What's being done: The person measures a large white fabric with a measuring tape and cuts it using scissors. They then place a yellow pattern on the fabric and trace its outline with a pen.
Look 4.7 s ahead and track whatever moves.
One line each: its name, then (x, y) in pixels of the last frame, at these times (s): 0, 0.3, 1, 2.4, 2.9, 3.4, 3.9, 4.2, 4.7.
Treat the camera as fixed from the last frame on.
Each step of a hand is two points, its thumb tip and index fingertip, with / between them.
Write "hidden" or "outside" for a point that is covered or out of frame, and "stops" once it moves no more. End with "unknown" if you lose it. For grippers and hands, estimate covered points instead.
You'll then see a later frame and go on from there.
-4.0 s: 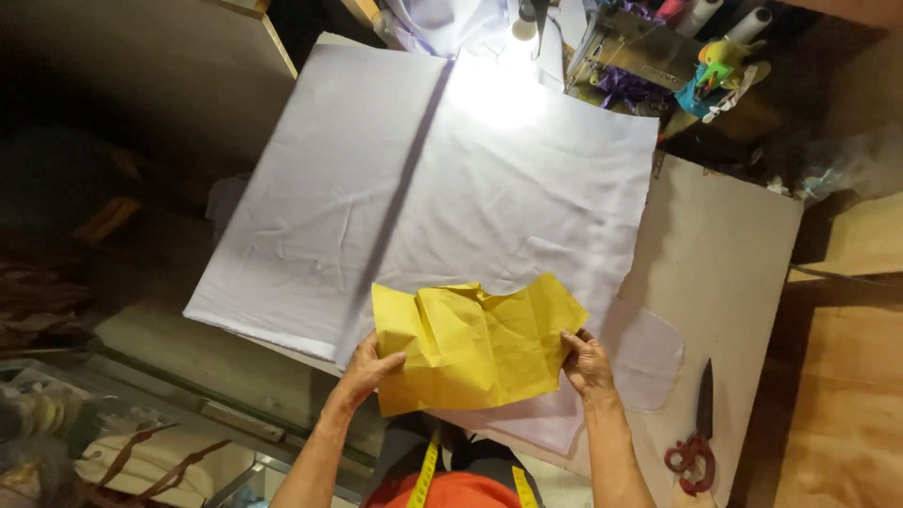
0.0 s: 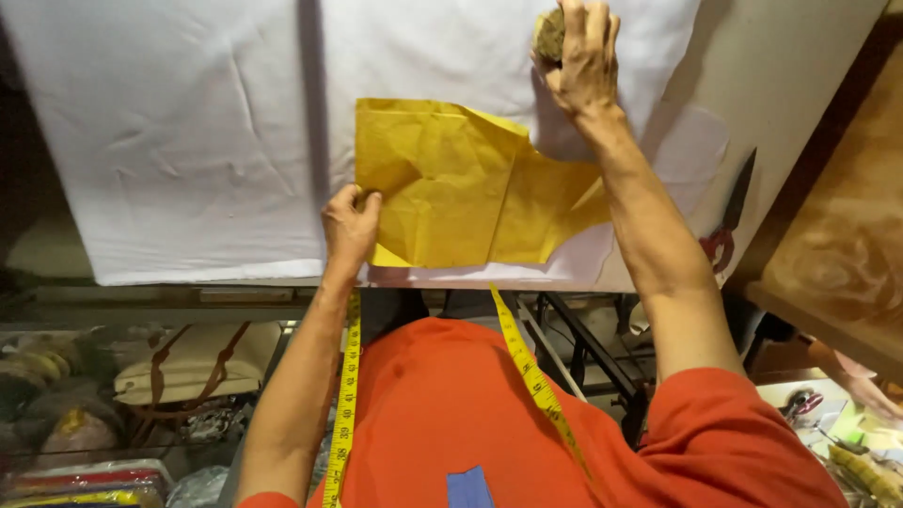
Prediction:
yellow paper pattern: (466, 186) (483, 201) (493, 216) (484, 219) (517, 226) (539, 235) (513, 234) stops
large white fabric: (360, 85) (360, 85) (360, 85) (360, 85) (360, 85) (423, 223) (492, 152) (529, 172) (538, 179)
left hand: (374, 198)/(365, 213) (372, 200)/(367, 204) (365, 204)/(351, 212) (344, 221)/(337, 227) (448, 231)/(473, 213) (554, 247)/(582, 222) (538, 254)/(555, 228) (540, 249)/(547, 223) (537, 251)/(545, 227)
right hand: (543, 68)/(562, 2) (660, 130)/(701, 117) (521, 227)/(553, 197) (523, 234)/(554, 201) (534, 229)/(573, 201) (652, 202)/(687, 207) (484, 227)/(511, 203) (556, 246)/(581, 220) (576, 255)/(585, 227)

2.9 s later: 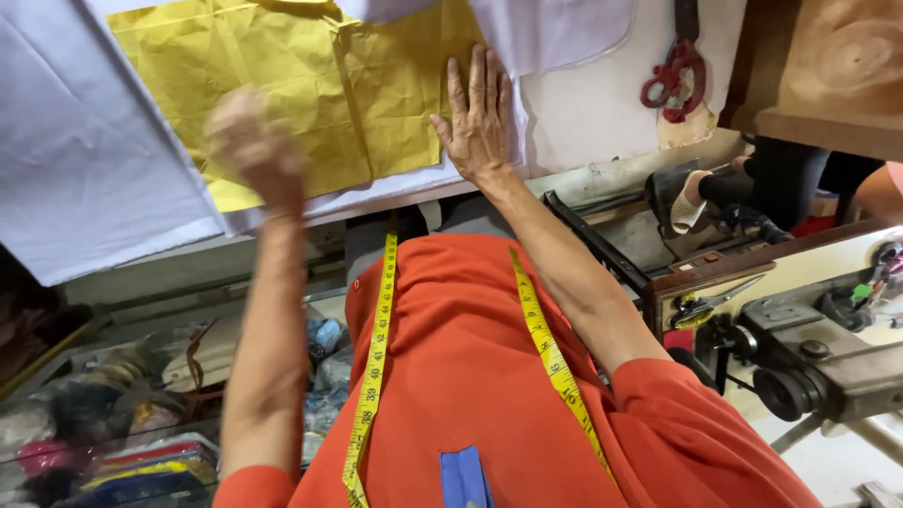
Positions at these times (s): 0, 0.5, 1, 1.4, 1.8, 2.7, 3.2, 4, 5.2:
yellow paper pattern: (303, 96) (326, 98) (307, 109) (307, 109) (307, 109) (307, 109) (307, 109) (307, 109) (261, 95)
large white fabric: (127, 113) (168, 123) (339, 39) (365, 44) (370, 47) (418, 112) (447, 90) (421, 64) outside
left hand: (265, 135)/(270, 102) (457, 132)/(468, 87) (444, 146)/(448, 106) (434, 138)/(434, 103) (432, 141)/(435, 109) (392, 81)/(392, 49) (447, 157)/(450, 158) (438, 148)/(440, 149) (232, 177)/(181, 166)
right hand: (424, 116)/(451, 64) (570, 35)/(616, 23) (334, 125)/(351, 85) (467, 131)/(476, 86) (494, 135)/(478, 93) (506, 158)/(503, 160) (492, 139)/(497, 135) (505, 146)/(505, 145) outside

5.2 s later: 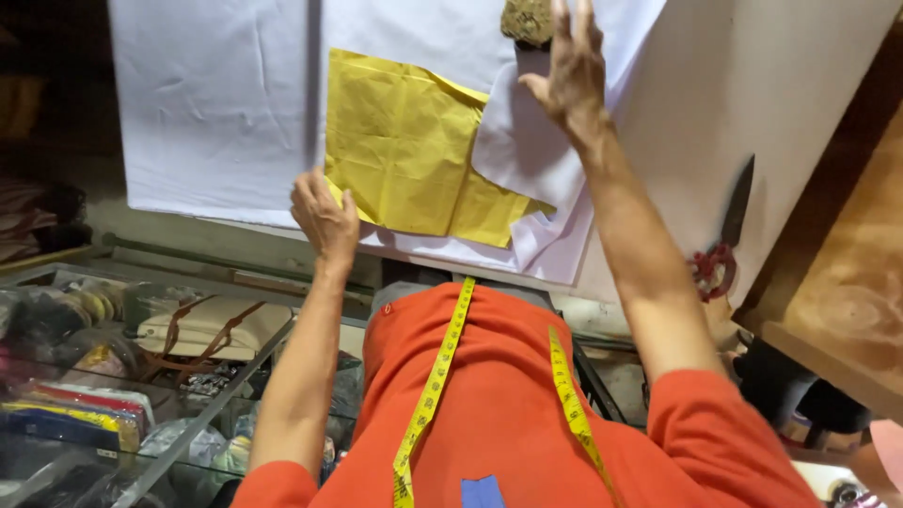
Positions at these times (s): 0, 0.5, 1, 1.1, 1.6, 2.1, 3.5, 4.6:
yellow paper pattern: (420, 152) (418, 149) (429, 132) (440, 116) (677, 72) (726, 115) (558, 181) (556, 178)
brown stone weight: (528, 20) (582, 28) (739, 72) (733, 90) stops
left hand: (345, 192)/(317, 168) (370, 202)/(320, 179) (374, 180)/(363, 198) (399, 170)/(395, 183) (476, 202)/(469, 170) (385, 207)/(384, 194) (450, 171)/(444, 164) (486, 211)/(478, 199)
right hand: (521, 81)/outside (575, 65)/(589, 22) (699, 101)/(770, 63) (667, 99)/(737, 60) (726, 89)/(751, 59) (772, 95)/(796, 88) (454, 243)/(481, 193) (631, 157)/(670, 159)

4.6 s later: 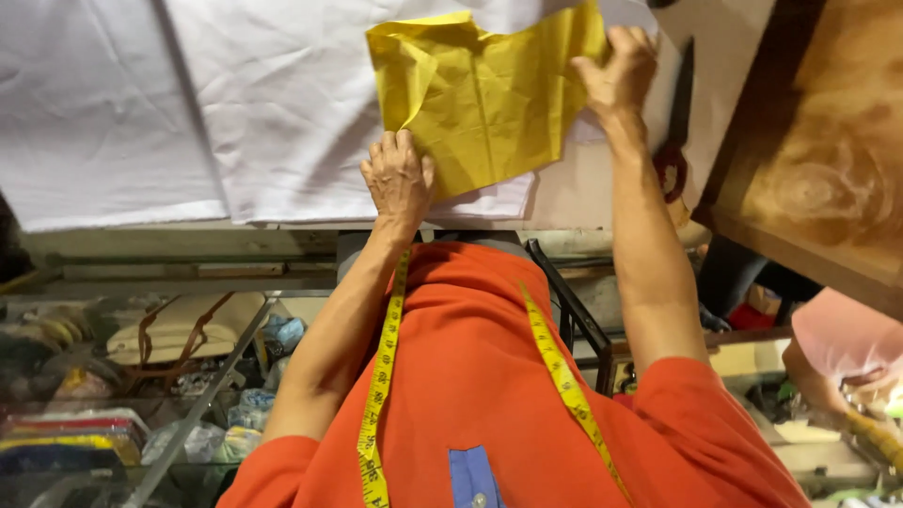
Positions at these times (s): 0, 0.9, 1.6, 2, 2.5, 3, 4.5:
yellow paper pattern: (483, 106) (393, 98) (382, 97) (372, 101) (369, 101) (366, 100) (375, 110)
left hand: (418, 157)/(406, 146) (267, 100)/(265, 111) (243, 94)/(241, 105) (234, 94)/(233, 99) (231, 90)/(229, 98) (233, 87)/(227, 97) (449, 168)/(472, 136)
right hand: (567, 64)/(608, 58) (534, 78)/(541, 84) (535, 85)/(537, 88) (525, 91)/(531, 94) (521, 92)/(526, 95) (518, 90)/(527, 95) (513, 200)/(519, 219)

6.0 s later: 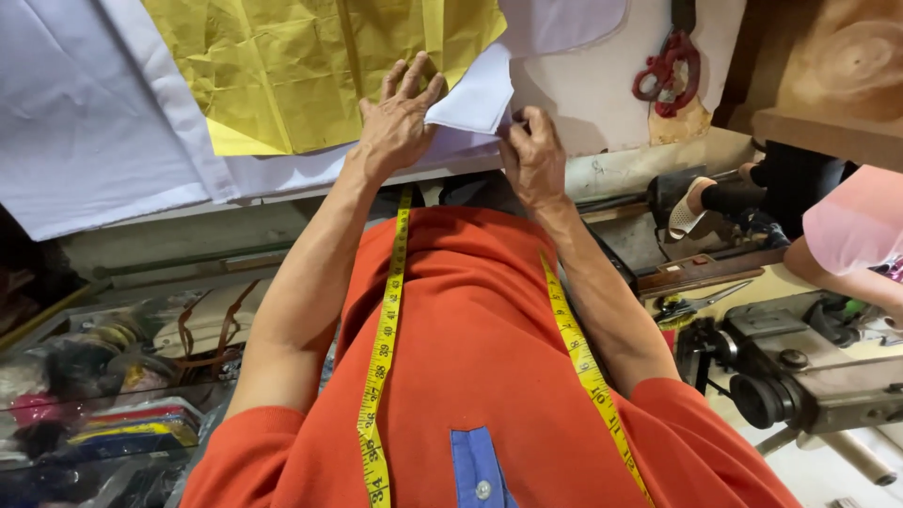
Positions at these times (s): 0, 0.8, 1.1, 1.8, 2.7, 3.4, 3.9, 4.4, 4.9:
large white fabric: (155, 78) (155, 78) (155, 78) (155, 78) (180, 107) (227, 134) (223, 125) (257, 143) (248, 146)
left hand: (444, 109)/(442, 75) (447, 112)/(446, 75) (451, 127)/(449, 73) (468, 151)/(451, 73) (469, 186)/(465, 174) (271, 162)/(275, 182) (246, 164)/(249, 166) (233, 170)/(239, 174) (226, 176)/(241, 186)
right hand: (500, 136)/(510, 133) (494, 113)/(495, 112) (511, 143)/(509, 139) (522, 129)/(517, 132) (493, 108)/(501, 115) (512, 85)/(522, 89) (511, 97)/(523, 104) (517, 115)/(529, 121) (508, 110)/(516, 117)

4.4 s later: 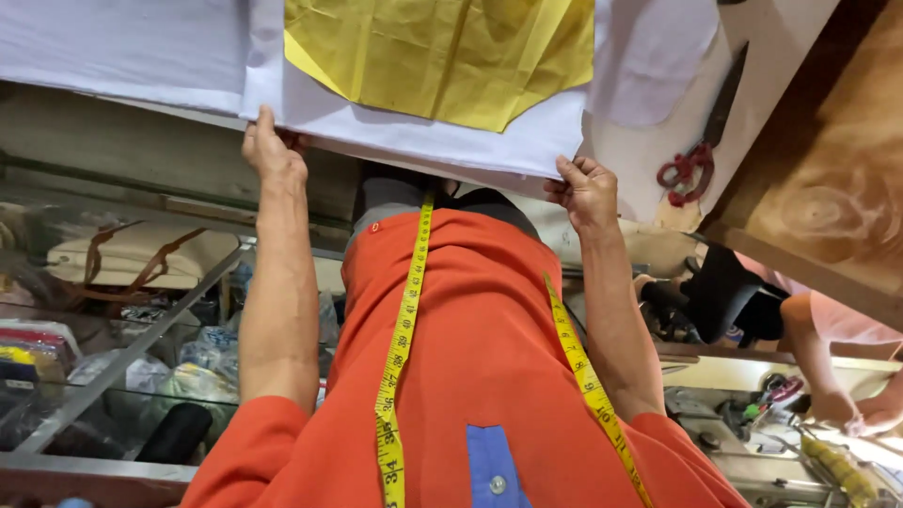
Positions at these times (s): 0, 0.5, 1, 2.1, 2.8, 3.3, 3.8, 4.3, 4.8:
large white fabric: (289, 87) (285, 87) (278, 92) (281, 91) (274, 75) (274, 77) (279, 80) stops
left hand: (263, 101)/(264, 108) (259, 103)/(267, 119) (242, 93)/(254, 111) (254, 109)/(267, 110) (218, 75)/(232, 75) (252, 101)/(247, 120) (242, 98)/(248, 120) (256, 122)/(256, 116) (252, 122)/(233, 120)
right hand: (560, 156)/(568, 166) (561, 147)/(565, 156) (527, 162)/(531, 172) (514, 157)/(522, 170) (517, 158)/(531, 168) stops

